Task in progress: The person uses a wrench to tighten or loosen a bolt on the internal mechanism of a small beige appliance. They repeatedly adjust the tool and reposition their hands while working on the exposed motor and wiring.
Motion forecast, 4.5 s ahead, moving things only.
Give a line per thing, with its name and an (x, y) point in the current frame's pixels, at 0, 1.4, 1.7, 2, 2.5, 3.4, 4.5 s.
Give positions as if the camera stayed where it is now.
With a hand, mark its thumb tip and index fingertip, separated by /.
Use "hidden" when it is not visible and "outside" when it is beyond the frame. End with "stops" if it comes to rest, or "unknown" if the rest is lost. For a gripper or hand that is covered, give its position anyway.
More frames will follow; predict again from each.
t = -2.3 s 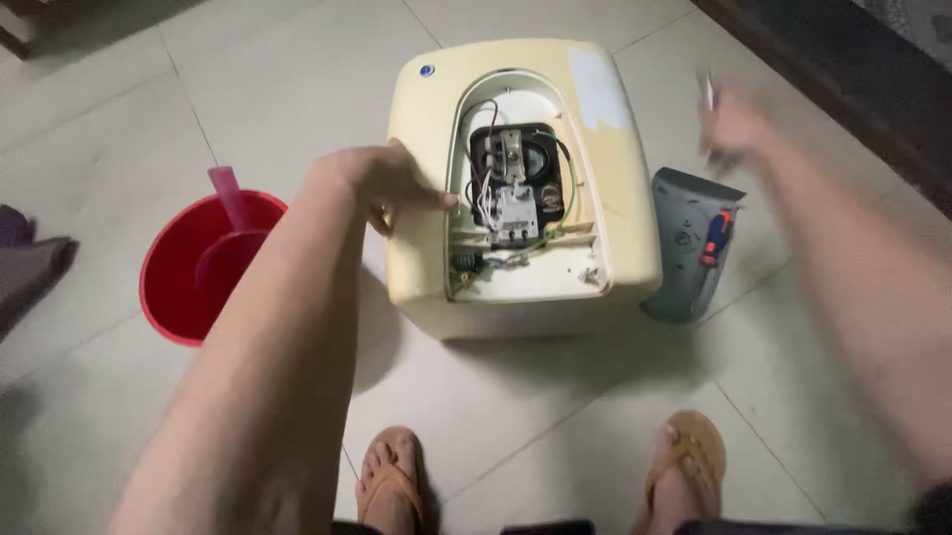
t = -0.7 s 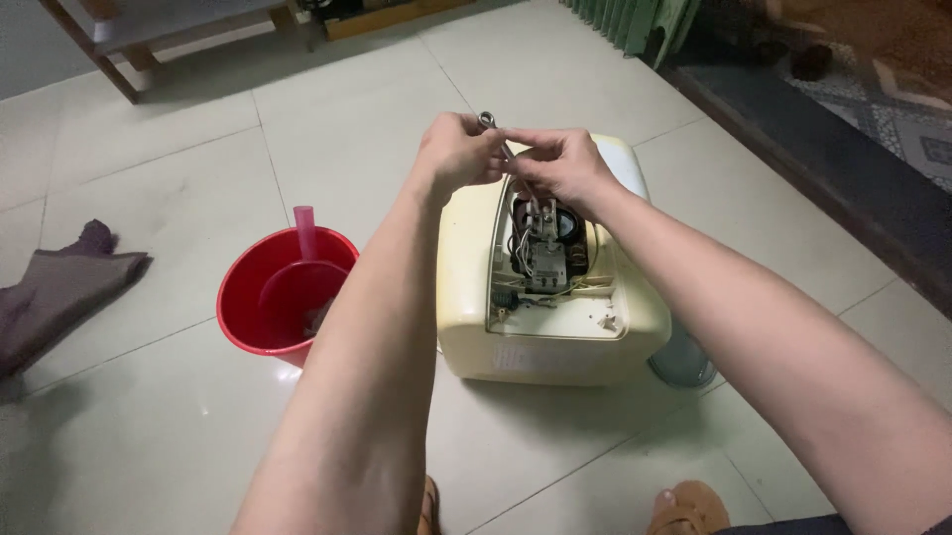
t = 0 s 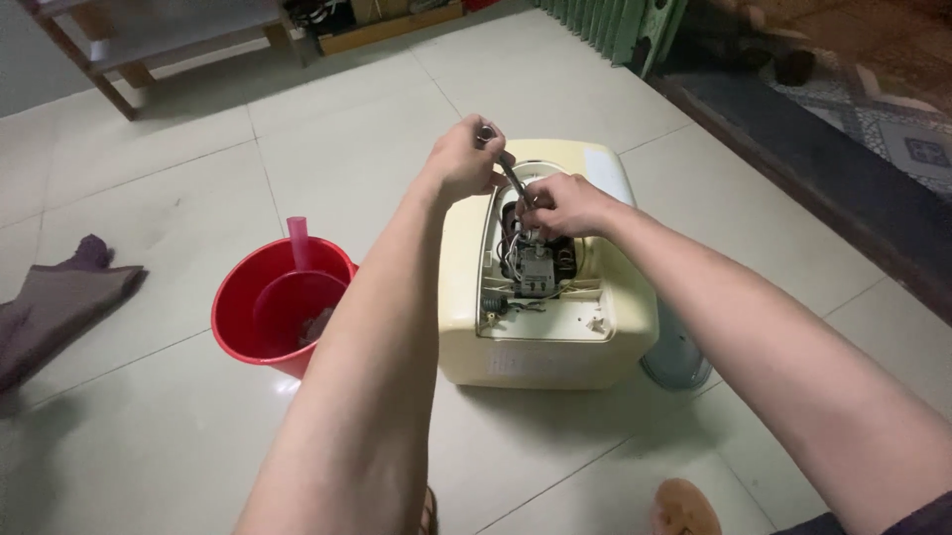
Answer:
silver metal wrench: (507, 169) (514, 196) (517, 194) (518, 194) (529, 176) (514, 173) (505, 172)
left hand: (500, 141)/(504, 144) (516, 188)/(518, 178) (522, 196)/(519, 171) (525, 191)/(520, 164) (538, 176)/(526, 168) (511, 151)/(511, 157) (506, 141)/(500, 151)

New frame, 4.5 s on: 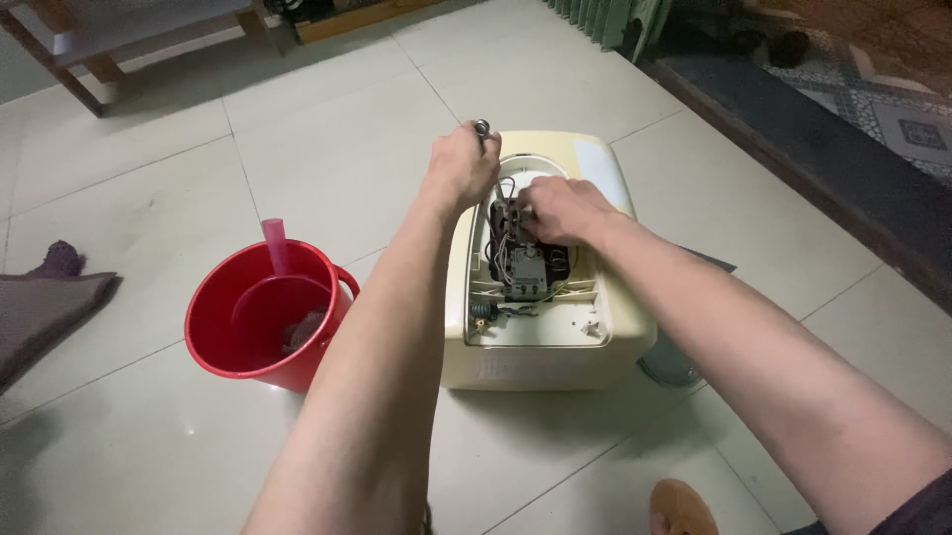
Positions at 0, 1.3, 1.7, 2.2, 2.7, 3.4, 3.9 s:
silver metal wrench: (492, 169) (517, 181) (524, 178) stops
left hand: (492, 137)/(486, 146) (520, 152)/(520, 160) (524, 164)/(518, 153) (540, 174)/(537, 158) (543, 176)/(537, 156) (522, 181)/(529, 160) (548, 163)/(550, 148)
right hand: (523, 225)/(519, 217) (526, 219)/(522, 208) (527, 221)/(528, 212) (523, 221)/(532, 216) stops

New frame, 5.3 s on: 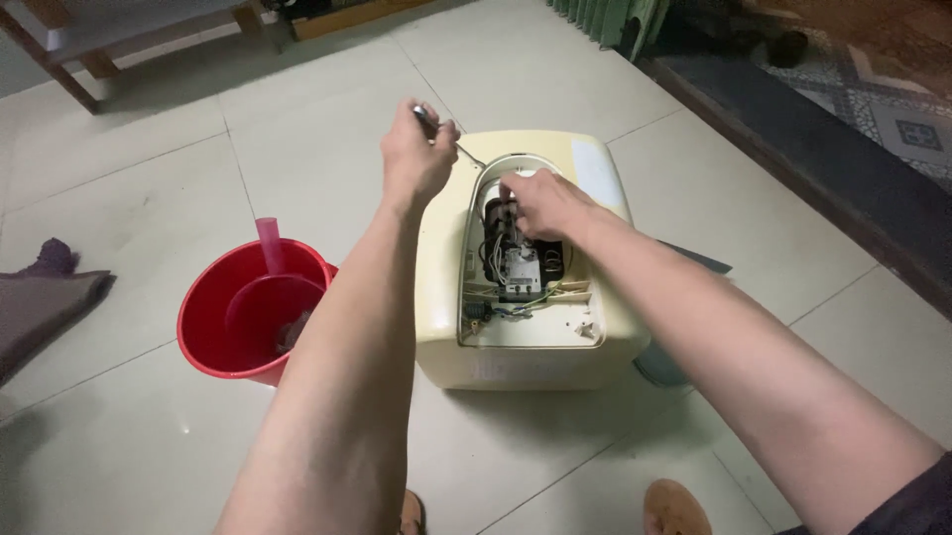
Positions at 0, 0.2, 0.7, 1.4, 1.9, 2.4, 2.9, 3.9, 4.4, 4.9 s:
silver metal wrench: (451, 143) (455, 144) (459, 150) (515, 183) (522, 180) (524, 180) (509, 177) (524, 181) (487, 156) (478, 157)
left hand: (445, 124)/(436, 120) (449, 125)/(439, 122) (456, 131)/(447, 128) (517, 179)/(517, 163) (526, 181)/(523, 162) (528, 177)/(522, 156) (517, 169)/(507, 152) (536, 178)/(526, 159) (495, 144)/(481, 129) (482, 146)/(471, 135)
right hand: (523, 226)/(508, 208) (524, 228)/(509, 206) (531, 223)/(505, 206) (516, 223)/(521, 206) (517, 216)/(520, 208) (520, 213)/(527, 210) (516, 225)/(516, 221) (522, 225)/(528, 223) stops

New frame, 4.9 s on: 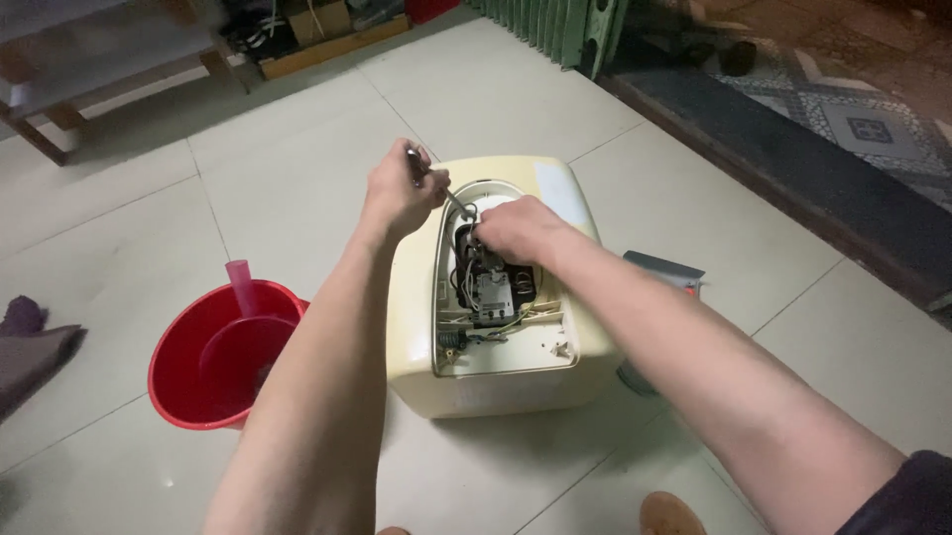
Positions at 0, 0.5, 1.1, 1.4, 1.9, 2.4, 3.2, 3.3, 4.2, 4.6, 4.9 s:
silver metal wrench: (442, 187) (483, 208) (489, 209) (487, 208) (480, 208) (480, 214) (466, 213) (470, 215) (475, 163) (482, 211) (482, 215)
left hand: (444, 177)/(433, 166) (487, 201)/(485, 185) (493, 203)/(488, 188) (490, 208)/(482, 189) (484, 208)/(480, 188) (490, 216)/(480, 192) (466, 211)/(460, 191) (468, 211)/(468, 190) (468, 178)/(485, 118) (478, 202)/(486, 182) (466, 222)/(487, 182)
right hand: (506, 242)/(494, 242) (487, 247)/(488, 232) (483, 241)/(499, 243) (487, 243)/(501, 240) (485, 249)/(496, 256) (488, 253)/(488, 253) (473, 256)/(476, 249) (476, 256)/(482, 252) (477, 189)/(484, 209) (486, 241)/(491, 252) (488, 252)/(491, 248)

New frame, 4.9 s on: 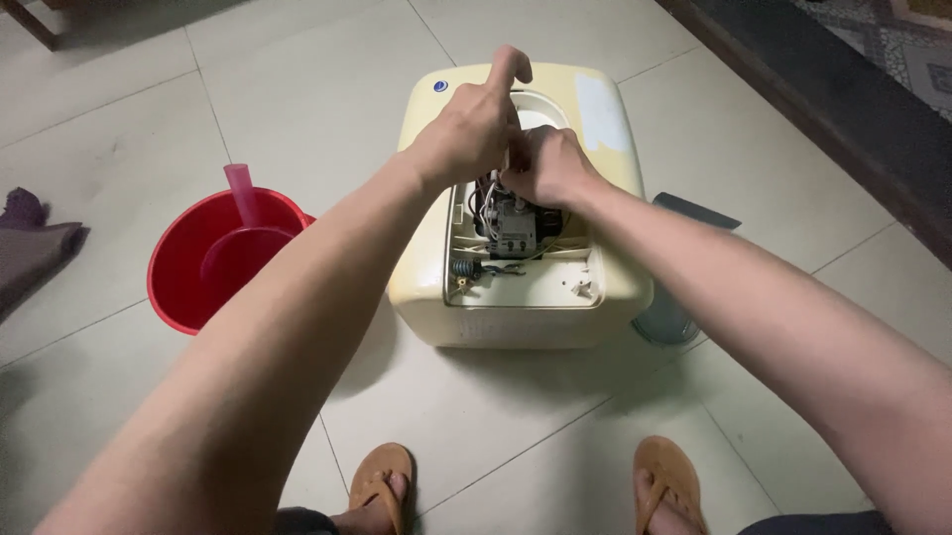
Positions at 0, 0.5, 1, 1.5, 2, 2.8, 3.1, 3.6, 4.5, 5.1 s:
silver metal wrench: (510, 128) (462, 101) (464, 91) (459, 98) (507, 123) (522, 125) (518, 127) (518, 125) (455, 81) (479, 107)
left hand: (492, 134)/(521, 85) (441, 92)/(451, 34) (452, 86)/(444, 36) (461, 99)/(445, 40) (513, 125)/(513, 84) (524, 124)/(532, 88) (519, 118)/(523, 92) (521, 123)/(522, 94) (442, 68)/(431, 41) (475, 96)/(470, 65)
right hand: (511, 174)/(515, 171) (536, 165)/(529, 179) (529, 167)/(531, 166) (514, 183)/(501, 163) (517, 161)/(511, 144) (516, 166)/(522, 157) (519, 168)/(523, 163) (518, 170)/(524, 167) (533, 173)/(491, 114) (521, 162)/(496, 119)

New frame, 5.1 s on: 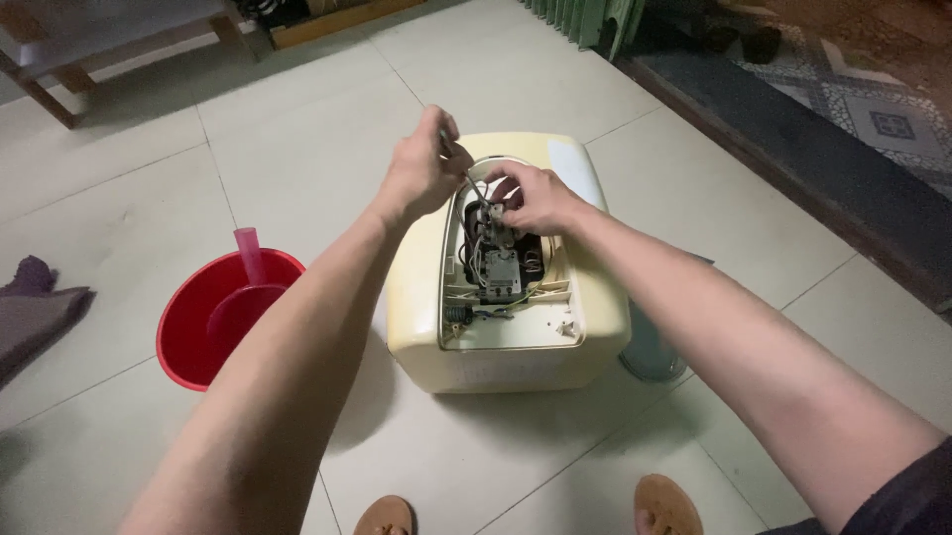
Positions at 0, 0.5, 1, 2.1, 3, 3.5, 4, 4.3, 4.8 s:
silver metal wrench: (464, 172) (505, 190) (509, 191) (502, 184) (504, 181) (505, 183) (506, 187) (497, 172) (465, 152)
left hand: (461, 164)/(455, 139) (510, 187)/(512, 162) (513, 187)/(513, 161) (499, 182)/(508, 155) (503, 184)/(509, 158) (501, 182)/(510, 156) (501, 190)/(509, 163) (507, 196)/(500, 145) (463, 144)/(461, 120)
right hand: (503, 217)/(480, 181) (505, 221)/(506, 214) (513, 215)/(522, 216) (505, 212)/(505, 206) (507, 206)/(500, 194) (493, 207)/(509, 205) (500, 214)/(512, 210) (499, 199)/(502, 188) (497, 226)/(492, 216)

